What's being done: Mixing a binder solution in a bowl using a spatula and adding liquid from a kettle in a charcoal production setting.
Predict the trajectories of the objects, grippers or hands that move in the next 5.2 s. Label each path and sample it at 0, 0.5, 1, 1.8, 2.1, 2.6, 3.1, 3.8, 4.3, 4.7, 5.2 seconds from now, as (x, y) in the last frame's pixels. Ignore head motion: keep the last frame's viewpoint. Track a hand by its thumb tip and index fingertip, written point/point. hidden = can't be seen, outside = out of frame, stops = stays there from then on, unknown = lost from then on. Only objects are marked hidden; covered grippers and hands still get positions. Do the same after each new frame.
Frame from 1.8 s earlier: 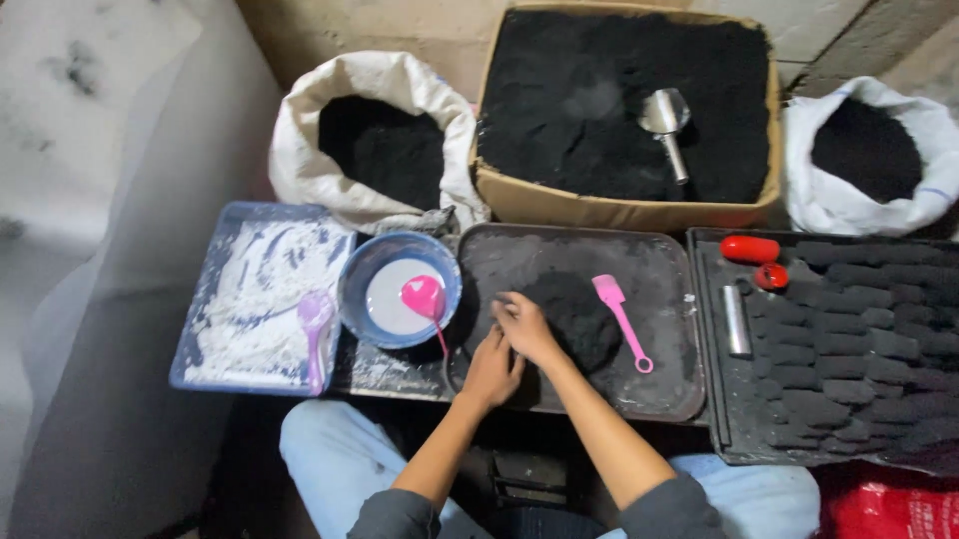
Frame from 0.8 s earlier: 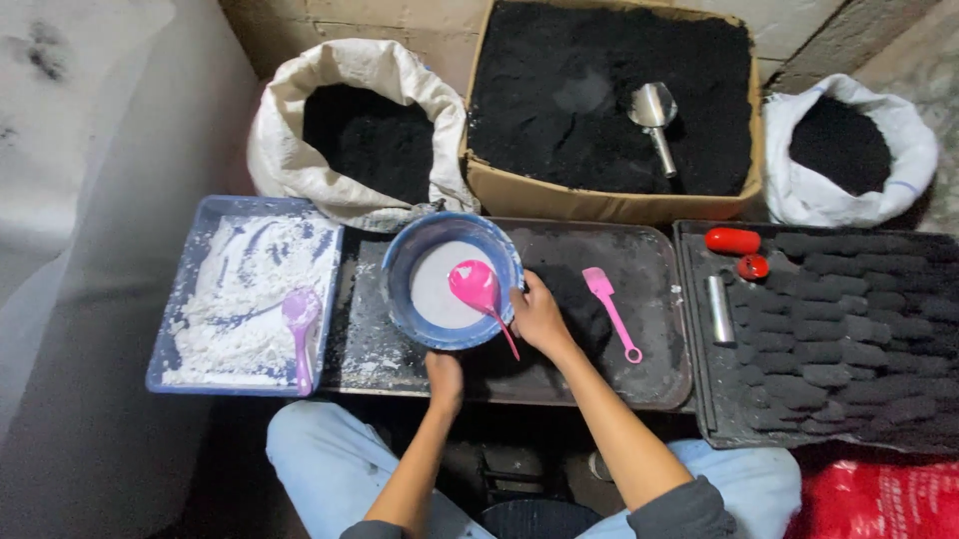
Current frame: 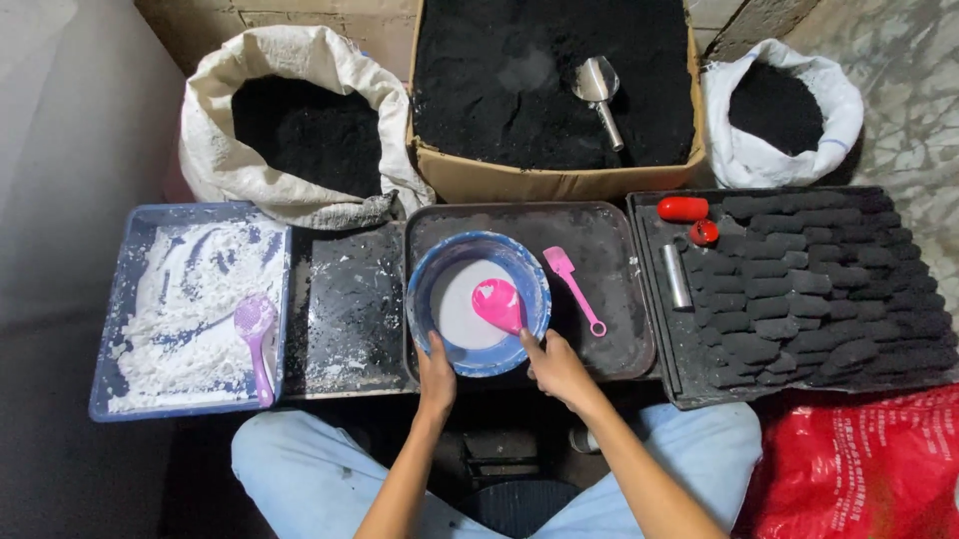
round blue bowl: (478, 302) (486, 303) (501, 314) (490, 303) (492, 297) (487, 304) (469, 292) (479, 295) (479, 301) (476, 296) (466, 280)
large bright pink spoon: (502, 310) (531, 310) (522, 275) (476, 336) (516, 279) (504, 272) (478, 334) (488, 329) (518, 259) (501, 291) (504, 272)
left hand: (433, 328)/(421, 315) (437, 332)/(427, 332) (450, 333)/(441, 322) (427, 331)/(439, 317) (430, 312)/(423, 315) (432, 325)/(426, 307) (408, 321)/(409, 305) (418, 320)/(410, 304) (415, 317)/(409, 308) (409, 319)/(408, 307) (415, 307)/(405, 293)
right hand: (523, 332)/(547, 339) (555, 324)/(559, 350) (549, 305)/(537, 288) (522, 365)/(501, 345) (544, 314)/(528, 290) (539, 305)/(522, 282) (521, 363)/(502, 341) (521, 358)/(519, 359) (542, 299)/(539, 277) (525, 326)/(529, 324) (548, 326)/(574, 303)

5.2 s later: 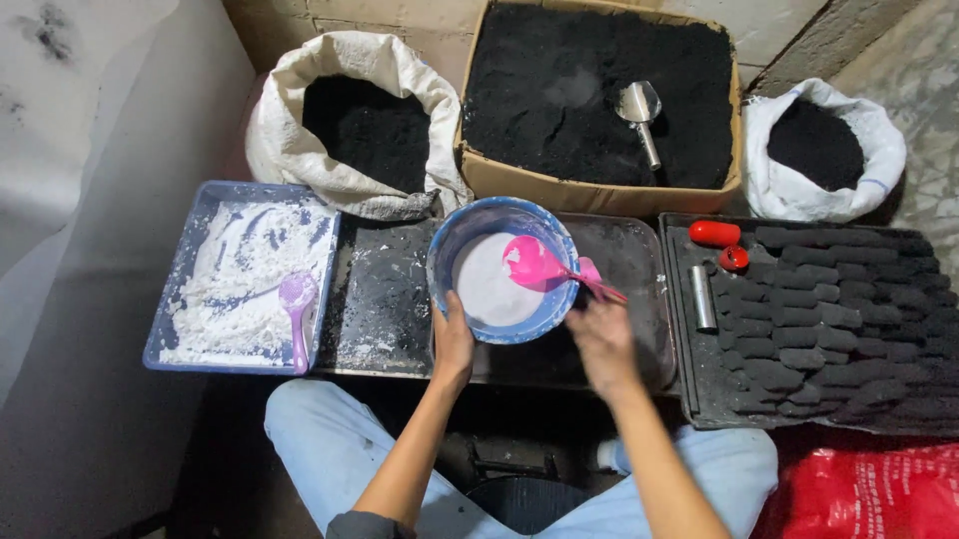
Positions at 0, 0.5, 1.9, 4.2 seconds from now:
round blue bowl: (502, 269) (496, 290) (465, 303) (434, 289)
left hand: (453, 288)/(443, 278) (425, 305)/(424, 293) (370, 327)/(367, 297) unknown
right hand: (573, 324)/(600, 304) (548, 302)/(553, 295) (514, 319)/(520, 310) (485, 300)/(484, 293)

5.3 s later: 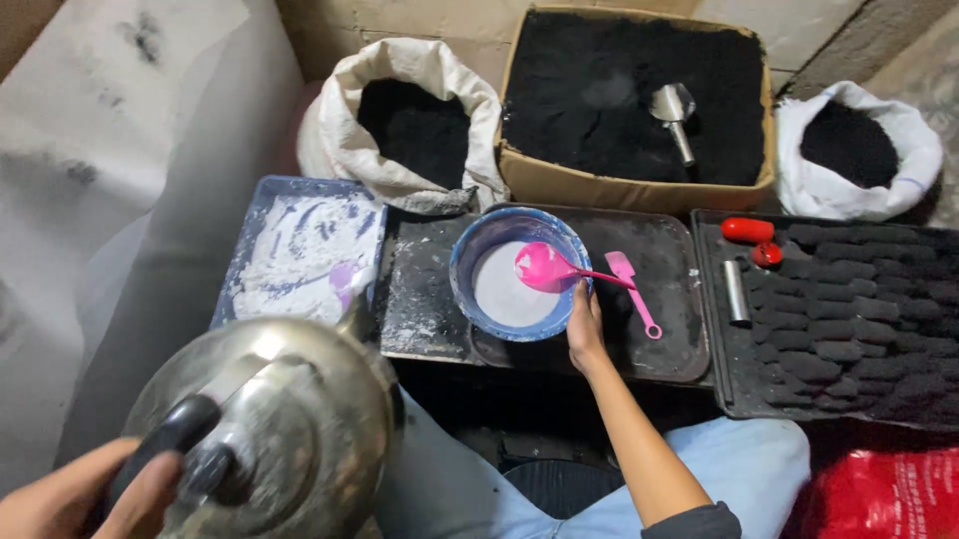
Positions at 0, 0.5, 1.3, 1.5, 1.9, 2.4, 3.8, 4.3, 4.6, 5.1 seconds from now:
round blue bowl: (520, 273) (560, 269) (569, 269) (570, 270) (565, 271) (561, 274) stops
steel kettle with black handle: (262, 434) (468, 314) (529, 280) (527, 278) (535, 272) (538, 273) (529, 283) stops
left hand: (182, 454)/(181, 504) (444, 261)/(380, 297) (514, 222)/(465, 255) (519, 226)/(472, 255) (528, 220)/(481, 247) (536, 219)/(493, 243) (553, 237)/(505, 239) stops
right hand: (582, 280)/(585, 277) (624, 283)/(624, 282) (631, 286)/(629, 287) (631, 284)/(628, 285) (625, 280)/(622, 278) (620, 282)/(616, 279) (619, 280)/(612, 277) stops

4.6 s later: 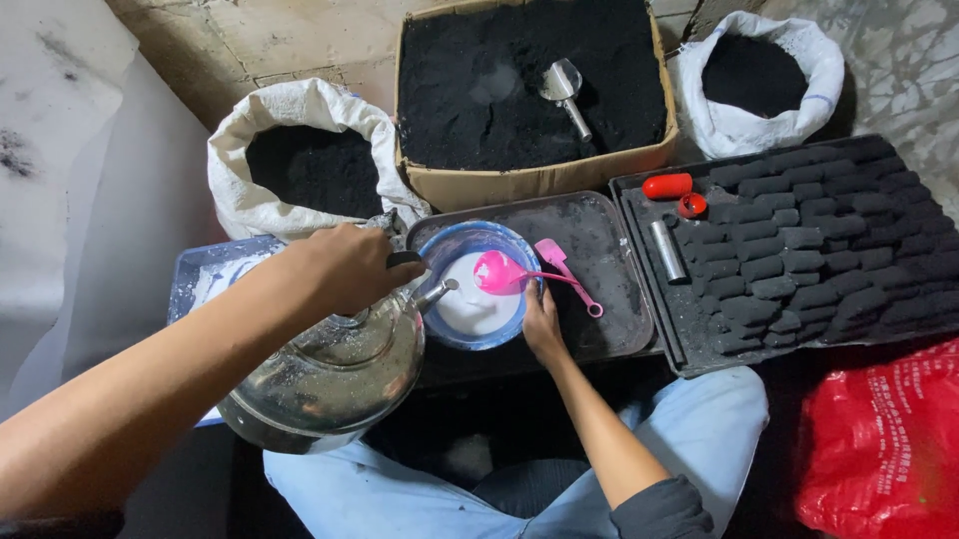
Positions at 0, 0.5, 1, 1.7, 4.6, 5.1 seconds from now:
steel kettle with black handle: (322, 353) (322, 355) (321, 356) (286, 366) hidden hidden
left hand: (416, 269)/(376, 283) (417, 267)/(376, 279) (414, 263)/(370, 275) (329, 281)/(246, 314) unknown

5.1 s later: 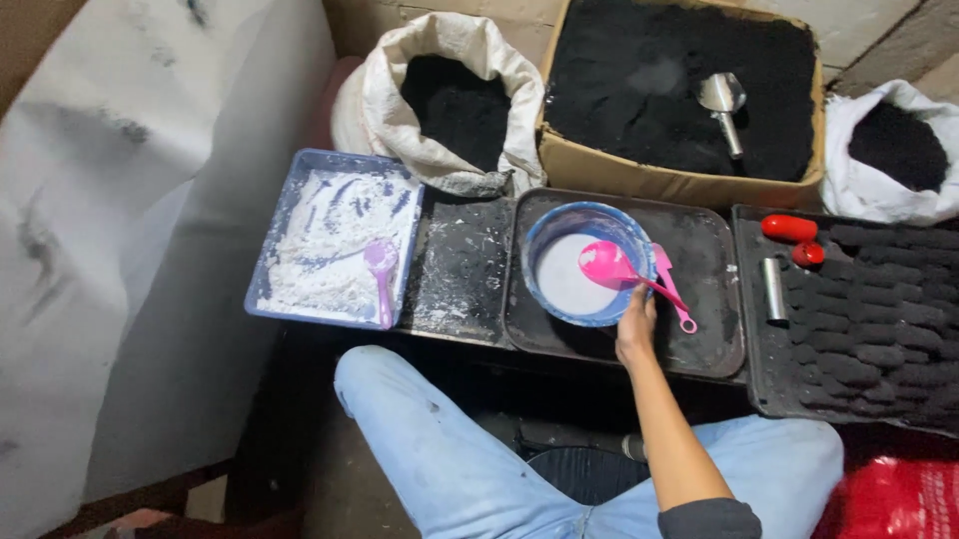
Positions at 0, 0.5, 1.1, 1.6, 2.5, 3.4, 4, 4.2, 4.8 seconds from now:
round blue bowl: (587, 264) (586, 262) (590, 263) (583, 279) (571, 279) (580, 286) stops
large bright pink spoon: (616, 268) (616, 268) (616, 268) (611, 271) (583, 257) (622, 271) (615, 296) (613, 295) (598, 270)
right hand: (640, 284)/(636, 281) (646, 281)/(642, 283) (678, 289)/(680, 276) (635, 281)/(633, 296) (600, 276)/(596, 271) (639, 296)/(636, 290) (631, 320)/(628, 319) (636, 314)/(630, 312) (615, 290)/(615, 287)

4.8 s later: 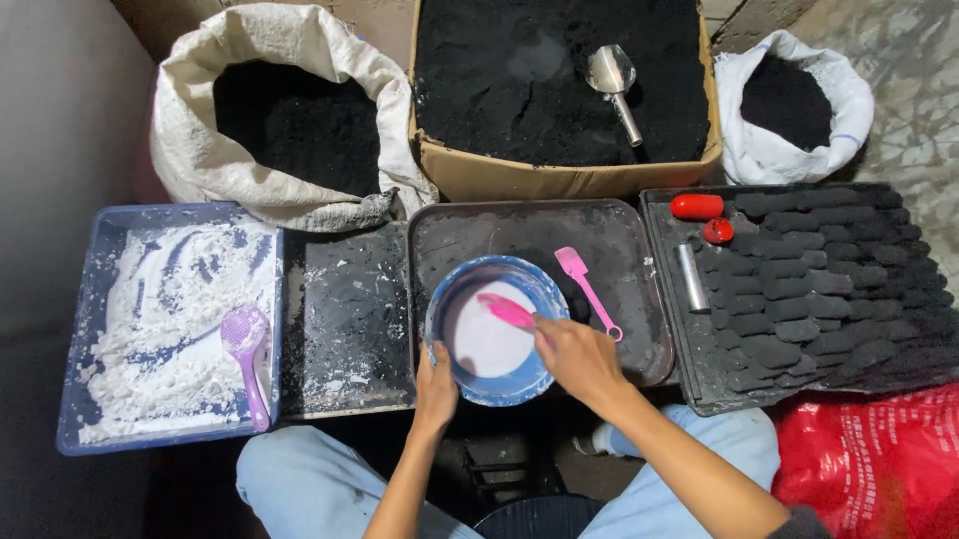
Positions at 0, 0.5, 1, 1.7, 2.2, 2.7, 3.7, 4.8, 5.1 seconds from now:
large bright pink spoon: (511, 313) (543, 304) (510, 295) (494, 304) (482, 326) (510, 348) (475, 346) (535, 304) (531, 333)
right hand: (534, 336)/(533, 328) (564, 332)/(564, 323) (532, 311)/(532, 303) (519, 320)/(519, 310) (515, 340)/(506, 333) (552, 359)/(541, 356) (520, 362)/(507, 348) (564, 337)/(550, 317) (553, 361)/(539, 349)

